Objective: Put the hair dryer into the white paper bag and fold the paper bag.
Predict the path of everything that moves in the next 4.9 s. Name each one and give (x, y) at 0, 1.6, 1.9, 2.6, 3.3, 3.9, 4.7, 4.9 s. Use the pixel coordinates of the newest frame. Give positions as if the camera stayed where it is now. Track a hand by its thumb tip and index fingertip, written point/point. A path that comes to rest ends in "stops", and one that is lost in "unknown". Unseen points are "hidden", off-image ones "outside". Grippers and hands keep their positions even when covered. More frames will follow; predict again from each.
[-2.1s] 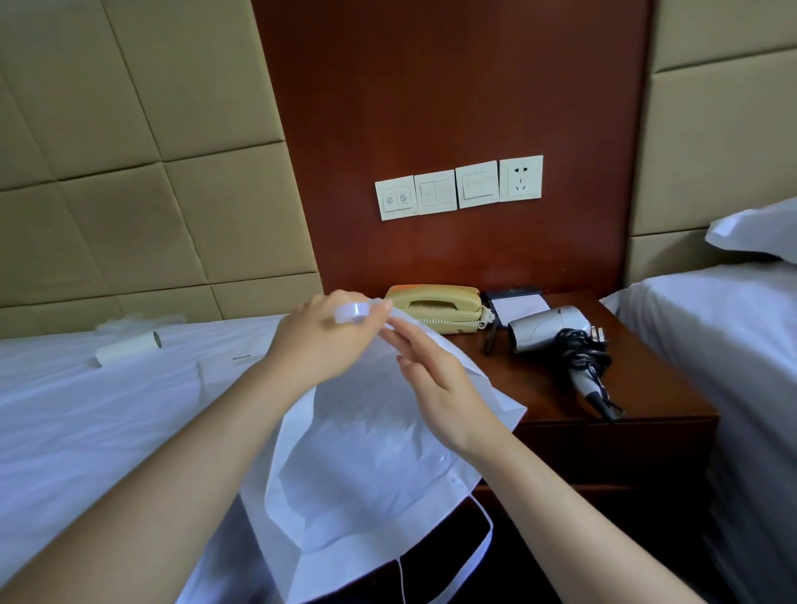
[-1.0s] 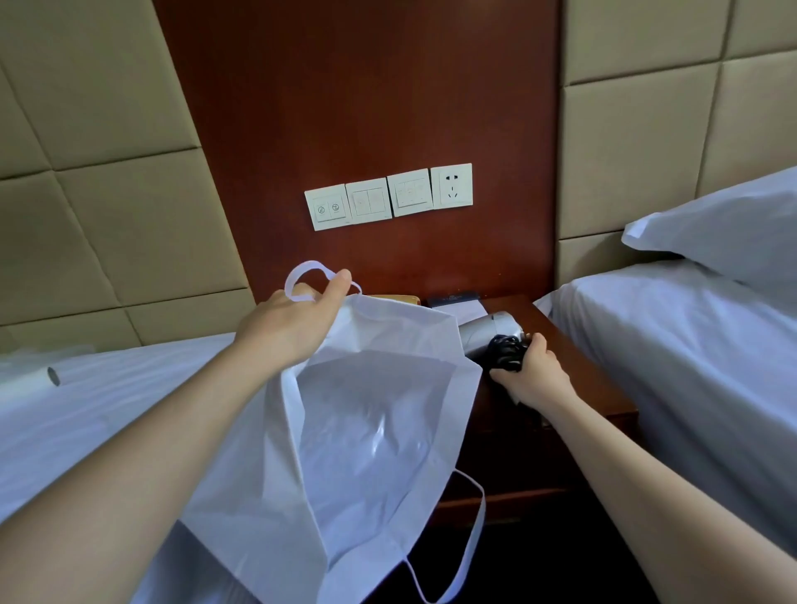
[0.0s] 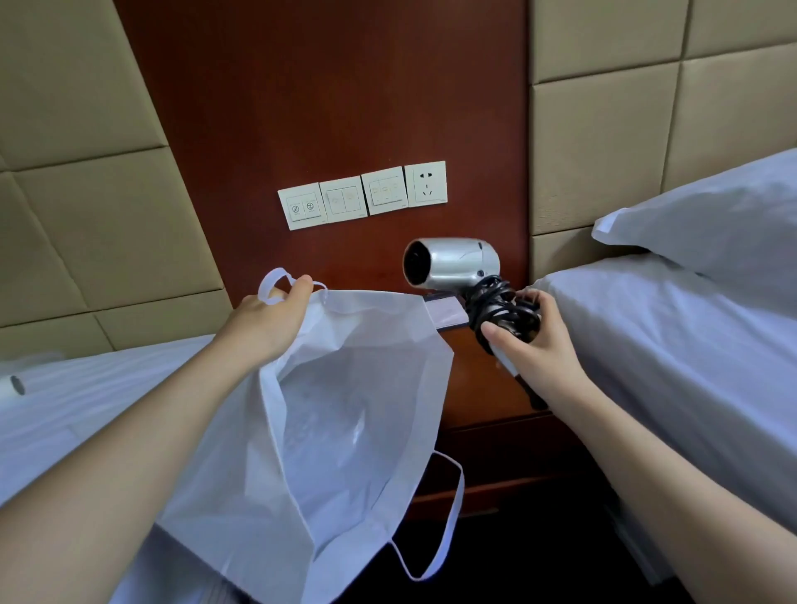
silver hair dryer with black cord: (483, 293) (285, 365) (281, 367) (273, 373) hidden hidden hidden hidden
white paper bag with gold logo: (318, 442) hidden hidden (273, 442) (295, 490) (306, 486) (323, 476) (343, 461)
right hand: (482, 325)/(512, 293) (252, 375)/(303, 369) unknown

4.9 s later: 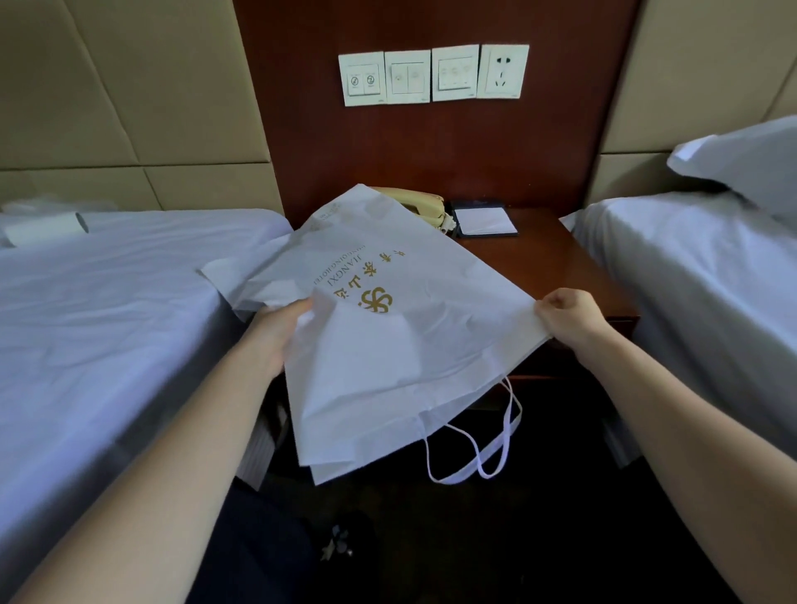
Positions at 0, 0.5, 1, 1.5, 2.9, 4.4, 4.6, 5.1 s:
white paper bag with gold logo: (386, 326) (423, 338) (400, 358) (394, 363) (369, 282) (370, 271) (373, 255) (360, 276)
left hand: (313, 299)/(314, 293) (343, 320)/(337, 301) (300, 342)/(294, 333) (287, 422)/(302, 391) (283, 311)/(271, 305) (256, 304)/(261, 288) (245, 301)/(251, 286) (204, 295)/(221, 312)
right hand: (539, 302)/(535, 310) (578, 331)/(585, 342) (516, 354)/(503, 301) (519, 360)/(499, 369) (472, 287)/(469, 279) (493, 244)/(500, 269) (505, 235)/(509, 258) (496, 235)/(515, 264)

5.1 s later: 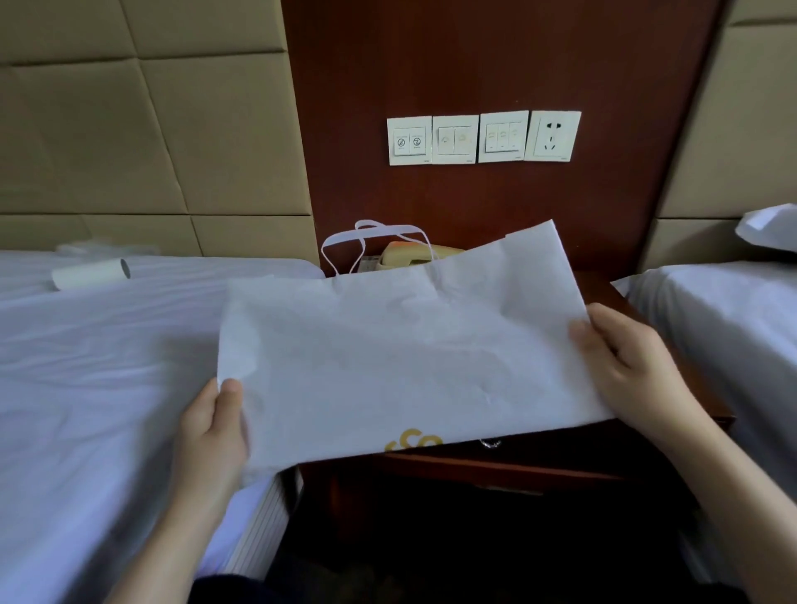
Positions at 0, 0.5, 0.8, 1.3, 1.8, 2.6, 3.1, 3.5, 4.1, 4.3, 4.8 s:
white paper bag with gold logo: (411, 359) (395, 335) (402, 345) (411, 356) (408, 366) (407, 370) (422, 371) (421, 370) (412, 359) (407, 344) (399, 337)
left hand: (237, 371)/(253, 387) (242, 315)/(256, 337) (252, 294)/(292, 315) (269, 357)/(277, 349) (264, 369)/(265, 380) (409, 356)/(404, 324) (418, 349)/(395, 327) (395, 343)/(351, 329) (411, 335)/(413, 309) (407, 321)/(410, 299) (415, 345)/(414, 317)
right hand: (570, 321)/(595, 357) (505, 273)/(502, 294) (511, 289)/(511, 302) (542, 331)/(512, 346) (532, 340)/(554, 372) (512, 321)/(505, 299) (552, 350)/(526, 327) (540, 337)/(534, 337) (449, 330)/(450, 306) (447, 321)/(451, 301) (470, 344)/(474, 316)

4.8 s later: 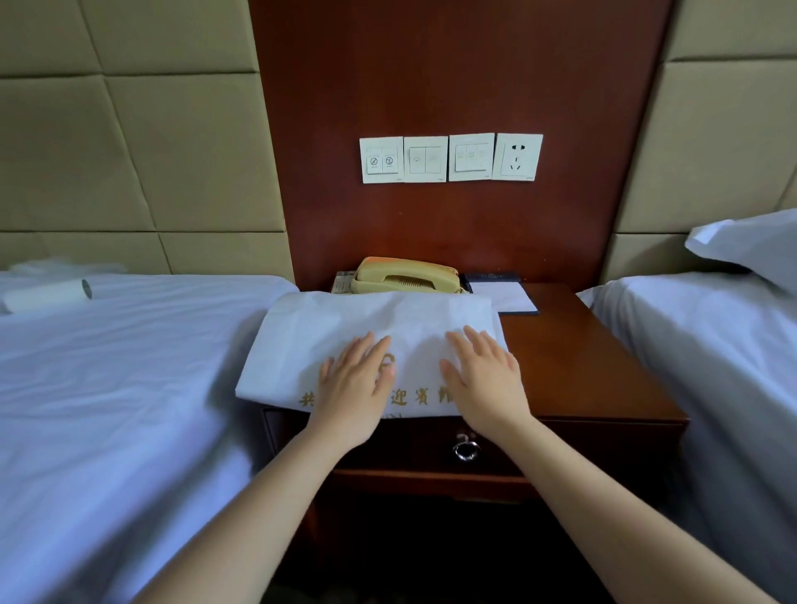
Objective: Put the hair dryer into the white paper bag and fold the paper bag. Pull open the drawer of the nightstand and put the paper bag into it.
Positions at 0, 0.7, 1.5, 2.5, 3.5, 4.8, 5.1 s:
white paper bag with gold logo: (374, 351) (378, 353) (378, 353) (378, 353) (383, 351) (395, 316) (444, 363)
wooden nightstand drawer with ring pull: (464, 446) (464, 446) (472, 505) outside outside stops
left hand: (389, 360)/(388, 332) (425, 467)/(419, 440) (410, 531)/(411, 476) outside (313, 349)/(279, 325) (283, 268)/(281, 277) (311, 294)/(292, 289)
right hand: (443, 357)/(446, 329) (487, 460)/(482, 456) (480, 505)/(475, 539) outside (475, 331)/(506, 323) (500, 262)/(503, 278) (576, 294)/(585, 310)

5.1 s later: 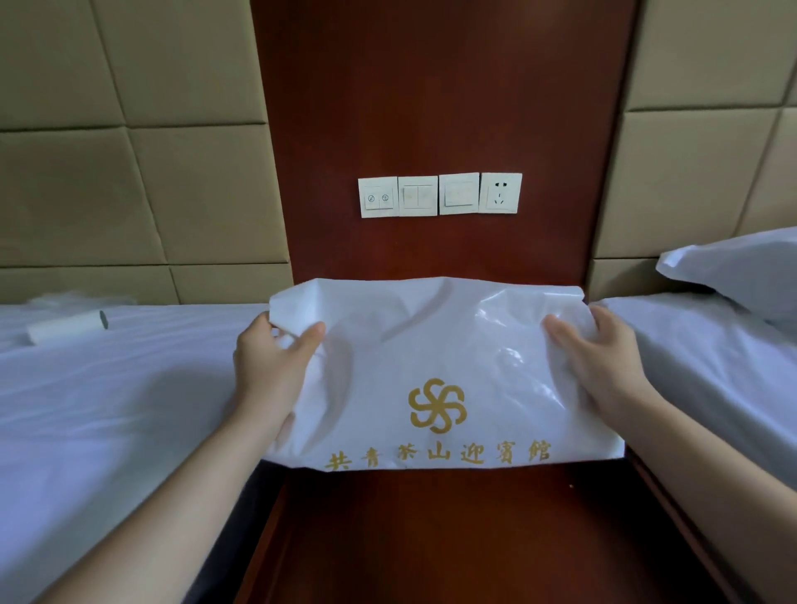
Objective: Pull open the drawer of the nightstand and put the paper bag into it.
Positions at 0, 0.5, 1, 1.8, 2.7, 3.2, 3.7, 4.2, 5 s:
white paper bag with gold logo: (438, 377) (500, 526) (486, 517) (482, 528) (481, 498) (470, 466) (467, 461) (466, 446) hidden
wooden nightstand drawer with ring pull: (479, 542) (479, 542) (479, 542) (479, 542) (490, 603) (473, 539) (473, 527) (469, 492) (466, 453)
left hand: (322, 320)/(305, 317) (370, 454)/(362, 439) (379, 460)/(364, 471) (491, 538)/(481, 478) (486, 580)/(474, 491) (465, 536)/(469, 451) (475, 516)/(458, 437) (470, 485)/(442, 426) (464, 416)/(454, 406)
right hand: (549, 316)/(557, 329) (616, 447)/(623, 459) (591, 461)/(599, 471) (515, 502)/(513, 459) (526, 574)/(494, 495) (493, 466)/(486, 442) (485, 462)/(476, 434) (496, 471)/(490, 416) (481, 399)/(503, 413)

